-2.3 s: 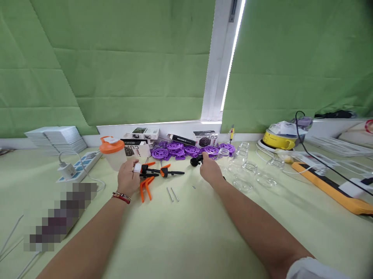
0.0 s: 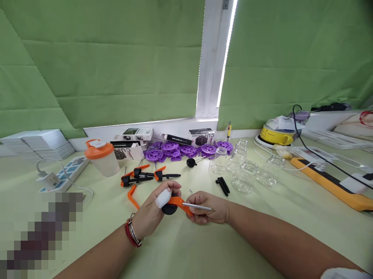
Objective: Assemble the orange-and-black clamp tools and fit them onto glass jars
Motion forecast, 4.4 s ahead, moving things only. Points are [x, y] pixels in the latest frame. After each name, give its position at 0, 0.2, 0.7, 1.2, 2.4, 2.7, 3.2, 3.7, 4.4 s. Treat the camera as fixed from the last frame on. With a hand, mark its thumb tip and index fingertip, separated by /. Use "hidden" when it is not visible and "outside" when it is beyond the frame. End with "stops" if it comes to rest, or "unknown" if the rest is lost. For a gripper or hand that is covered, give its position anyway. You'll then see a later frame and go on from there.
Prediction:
black round hub with metal rod: [169, 208] [162, 197] [156, 188] [160, 189] [183, 209] [181, 206] [179, 203] [171, 194] [162, 185]
orange bent lever: [182, 205] [177, 193] [165, 179] [168, 181] [193, 202] [181, 199] hidden hidden [164, 177]
short metal pin: [170, 201] [170, 201] [169, 201] [179, 206] [183, 193] [179, 193] hidden hidden hidden
left hand: [172, 192]/[179, 187] [163, 180]/[169, 180] [152, 174]/[161, 175] [156, 176]/[161, 174] [180, 191]/[191, 198] [177, 190]/[185, 201] [176, 190]/[188, 184] [195, 221]/[199, 204] [169, 181]/[167, 177]
right hand: [190, 209]/[193, 215] [184, 200]/[186, 209] [176, 206]/[178, 207] [190, 216]/[190, 217] [185, 188]/[185, 189] [182, 195]/[176, 196] [182, 207]/[172, 204] [186, 211]/[175, 216] [220, 185]/[224, 188]

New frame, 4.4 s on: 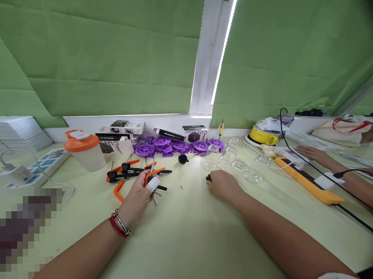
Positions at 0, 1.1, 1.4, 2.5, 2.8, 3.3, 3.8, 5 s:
black round hub with metal rod: [152, 181] [160, 188] [160, 187] [164, 191] [163, 190] [164, 190] [162, 186] [166, 181]
orange bent lever: [154, 173] [165, 177] [164, 177] [169, 178] [169, 178] [170, 178] [156, 182] hidden
black plastic handle: [209, 178] [184, 200] [185, 200] [186, 198] [186, 198] [185, 200] [172, 201] [169, 212]
left hand: [159, 178]/[157, 173] [170, 190]/[168, 179] [171, 192]/[167, 180] [169, 186]/[171, 181] [168, 187]/[170, 183] [169, 187]/[171, 182] [164, 188]/[162, 177] [178, 237]/[171, 170]
right hand: [210, 182]/[214, 185] [185, 203]/[183, 203] [184, 203]/[180, 201] [185, 200]/[181, 201] [185, 200]/[181, 201] [184, 201]/[180, 201] [173, 206]/[166, 199] [162, 204]/[162, 202]

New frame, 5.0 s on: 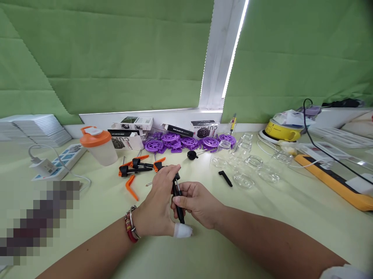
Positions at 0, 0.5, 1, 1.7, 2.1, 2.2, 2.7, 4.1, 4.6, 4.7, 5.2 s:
black round hub with metal rod: [175, 177] [173, 179] [175, 182] [174, 200] [176, 217] [176, 215] [175, 217] stops
left hand: [188, 234]/[180, 167] [185, 211]/[179, 169] [183, 213]/[182, 169] [181, 214]/[182, 184] [178, 202]/[185, 198] [178, 200]/[185, 198] [178, 199]/[186, 199] [179, 200]/[184, 203] stops
right hand: [173, 200]/[172, 198] [171, 196]/[172, 186] [170, 200]/[172, 176] [198, 173]/[196, 172] [192, 185]/[192, 185] [192, 184]/[193, 185] [190, 183]/[190, 182] [176, 220]/[179, 209] [177, 221]/[181, 209] [178, 222]/[180, 209] [177, 215]/[178, 210]

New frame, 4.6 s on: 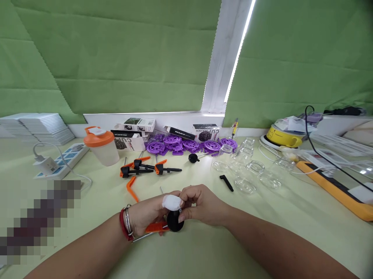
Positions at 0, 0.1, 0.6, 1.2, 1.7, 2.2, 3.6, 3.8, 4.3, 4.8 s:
left hand: [181, 204]/[183, 206] [181, 203]/[183, 206] [183, 203]/[183, 206] [183, 207]/[184, 206] [182, 207]/[184, 207] [181, 205]/[186, 205] [181, 197]/[187, 205] stops
right hand: [178, 224]/[182, 211] [179, 224]/[181, 211] [179, 217]/[180, 213] [180, 215]/[179, 214] [179, 219]/[179, 216] [182, 221]/[183, 213] [182, 219]/[185, 210] [181, 220]/[185, 210] stops

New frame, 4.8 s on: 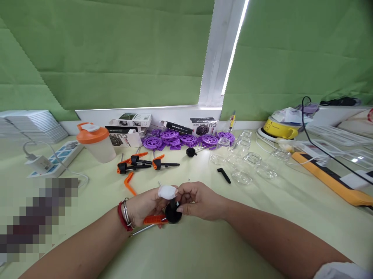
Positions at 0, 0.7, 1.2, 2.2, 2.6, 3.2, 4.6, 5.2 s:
black round hub with metal rod: [173, 212] [173, 213] [169, 177] [155, 165] [158, 166] hidden [156, 164] [156, 164]
black round hub with metal rod: [191, 152] [191, 152] [191, 152] [191, 152] [190, 152] [156, 169] [162, 175] [171, 189]
orange bent lever: [153, 219] [153, 221] [161, 194] [159, 161] [159, 160] hidden [161, 159] [161, 159]
orange bent lever: [127, 183] [127, 183] [127, 183] [127, 183] [127, 183] [127, 183] [191, 158] [181, 184]
black plastic handle: hidden hidden [174, 195] [170, 170] [168, 172] hidden [173, 169] [173, 169]
left hand: [178, 190]/[183, 202] [180, 195]/[187, 202] [185, 208]/[173, 165] [172, 186]/[167, 162] [166, 179]/[163, 165] [159, 163]/[160, 161] [170, 177]/[168, 168] [173, 182]/[175, 171]
right hand: [177, 215]/[178, 205] [178, 208]/[179, 207] [182, 191]/[184, 202] [183, 163]/[185, 164] [194, 155]/[196, 157] [167, 175]/[168, 175] [196, 170]/[193, 171] [187, 190]/[183, 185]

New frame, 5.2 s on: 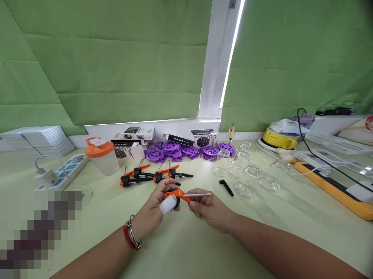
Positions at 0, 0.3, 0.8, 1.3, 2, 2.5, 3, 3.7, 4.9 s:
black round hub with metal rod: [174, 201] [160, 190] [159, 189] [167, 192] [179, 202] [180, 204] [178, 199] hidden [170, 192]
orange bent lever: [184, 197] [171, 183] [170, 183] [177, 186] [190, 199] [190, 201] [173, 194] [172, 198] [174, 181]
short metal pin: [166, 207] [166, 207] [161, 205] [168, 198] [178, 188] [177, 191] hidden hidden hidden
black plastic handle: [227, 188] [227, 188] [227, 188] [227, 188] [227, 188] [227, 188] [227, 188] [227, 188] [195, 203]
left hand: [176, 195]/[178, 183] [160, 178]/[165, 176] [158, 177]/[164, 175] [164, 180]/[172, 180] [175, 192]/[185, 190] [177, 193]/[185, 197] [170, 186]/[177, 186] [187, 216]/[187, 199] [176, 186]/[176, 188]
right hand: [189, 203]/[186, 197] [184, 207]/[179, 203] [166, 225]/[165, 226] [168, 236]/[167, 238] [180, 180]/[178, 177] [178, 185]/[178, 183] [177, 204]/[171, 198] [180, 206]/[171, 208] [196, 204]/[189, 203]

